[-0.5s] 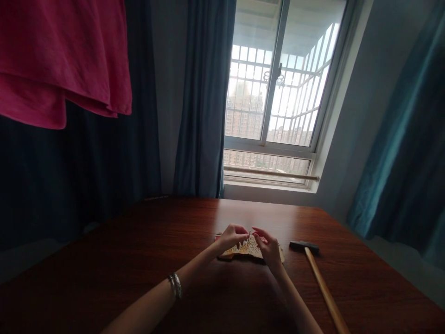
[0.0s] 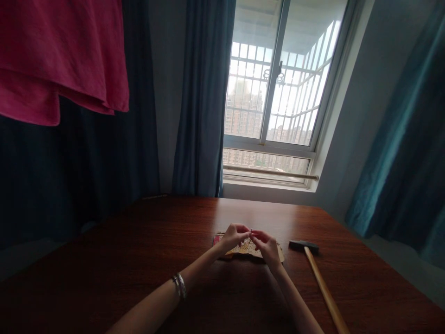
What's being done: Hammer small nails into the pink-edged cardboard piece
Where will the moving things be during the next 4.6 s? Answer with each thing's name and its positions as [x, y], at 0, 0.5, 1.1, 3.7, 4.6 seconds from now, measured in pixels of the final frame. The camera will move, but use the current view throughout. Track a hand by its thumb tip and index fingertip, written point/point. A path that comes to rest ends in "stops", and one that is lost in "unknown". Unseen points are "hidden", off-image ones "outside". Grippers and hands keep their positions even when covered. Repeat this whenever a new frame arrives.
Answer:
wooden-handled hammer: [319, 277] [319, 277] [319, 277] [294, 254] [265, 240]
left hand: [252, 233]/[251, 236] [236, 212]/[240, 216] [242, 220]/[245, 223] [246, 235]/[247, 234] [247, 235]/[247, 235]
right hand: [252, 236]/[250, 232] [249, 230]/[249, 229] [249, 234]/[247, 234] [300, 281]/[296, 272] [275, 265]/[273, 252]

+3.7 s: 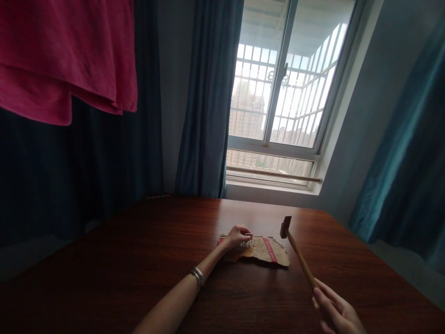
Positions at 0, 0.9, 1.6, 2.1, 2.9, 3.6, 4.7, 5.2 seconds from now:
wooden-handled hammer: [302, 260] [272, 245] [267, 252] [269, 251] [273, 252] [269, 255] [263, 254] [265, 249]
left hand: [251, 238]/[252, 237] [252, 238]/[252, 238] [252, 238]/[251, 238] [252, 238]/[251, 238] [246, 241]/[246, 238] [247, 241]/[246, 240] [247, 240]/[245, 241] [238, 229]/[244, 219]
right hand: [309, 289]/[304, 278] [284, 271]/[280, 257] [280, 274]/[276, 260] [280, 273]/[276, 259] [282, 273]/[278, 258] [281, 280]/[276, 266] [272, 278]/[269, 263] [272, 280]/[271, 260]

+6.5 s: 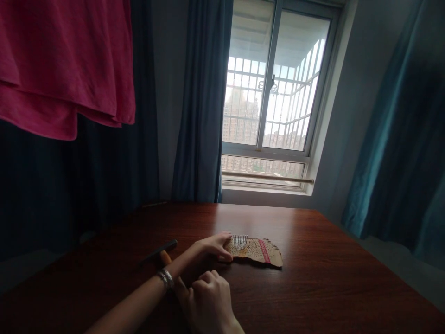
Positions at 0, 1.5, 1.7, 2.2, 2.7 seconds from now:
left hand: [230, 262]/[237, 237] [232, 245]/[237, 235] stops
right hand: [196, 293]/[195, 296] [251, 244]/[251, 236] [252, 244]/[251, 235] [251, 243]/[248, 240] [251, 244]/[248, 242]

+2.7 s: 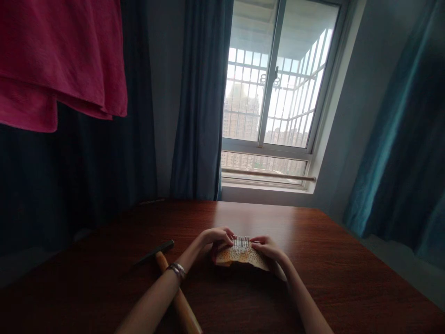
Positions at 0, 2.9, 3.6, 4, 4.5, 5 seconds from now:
pink-edged cardboard piece: [245, 254] [297, 236] [219, 227] [218, 227] [218, 229] [217, 231]
left hand: [232, 246]/[236, 244] [196, 313]/[197, 301] [189, 295]/[180, 300] [197, 248]/[192, 256] [209, 228]/[210, 223] [210, 225]/[210, 224]
right hand: [252, 245]/[249, 242] [297, 241]/[301, 238] [222, 238]/[224, 228] [224, 232]/[224, 231] [224, 235]/[224, 232] [226, 223]/[225, 224]

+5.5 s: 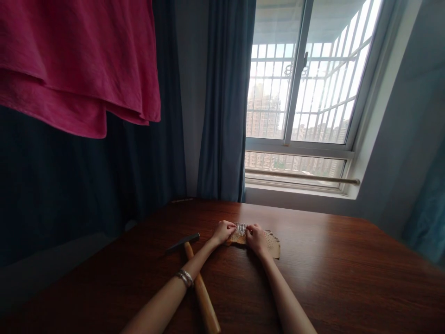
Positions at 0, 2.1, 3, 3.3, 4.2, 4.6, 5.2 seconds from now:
small metal nail: hidden hidden hidden hidden hidden [252, 223] [228, 257]
left hand: [236, 227]/[237, 227] [230, 244]/[226, 241] [238, 232]/[240, 223] [236, 231]/[239, 228] [237, 226]/[238, 228] [238, 226]/[238, 227] [218, 267]/[218, 260]
right hand: [249, 229]/[246, 232] [235, 268]/[240, 263] [248, 232]/[244, 232] [248, 231]/[244, 232] [249, 229]/[245, 233] [251, 224]/[248, 226] [232, 267]/[236, 265]

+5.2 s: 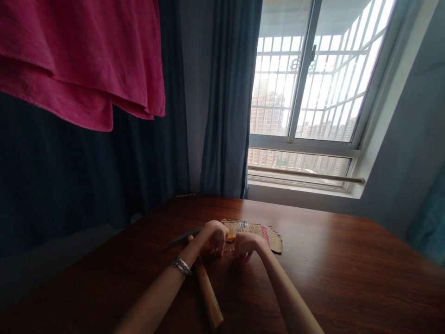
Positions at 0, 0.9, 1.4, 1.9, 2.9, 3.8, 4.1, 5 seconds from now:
left hand: [221, 260]/[221, 253] [240, 225]/[241, 220] [242, 226]/[241, 227] [242, 223]/[242, 226] [224, 257]/[220, 250] [243, 226]/[245, 224] stops
right hand: [235, 261]/[238, 259] [252, 221]/[252, 214] [247, 227]/[243, 227] [249, 224]/[244, 228] [229, 264]/[235, 260] [247, 226]/[243, 226] stops

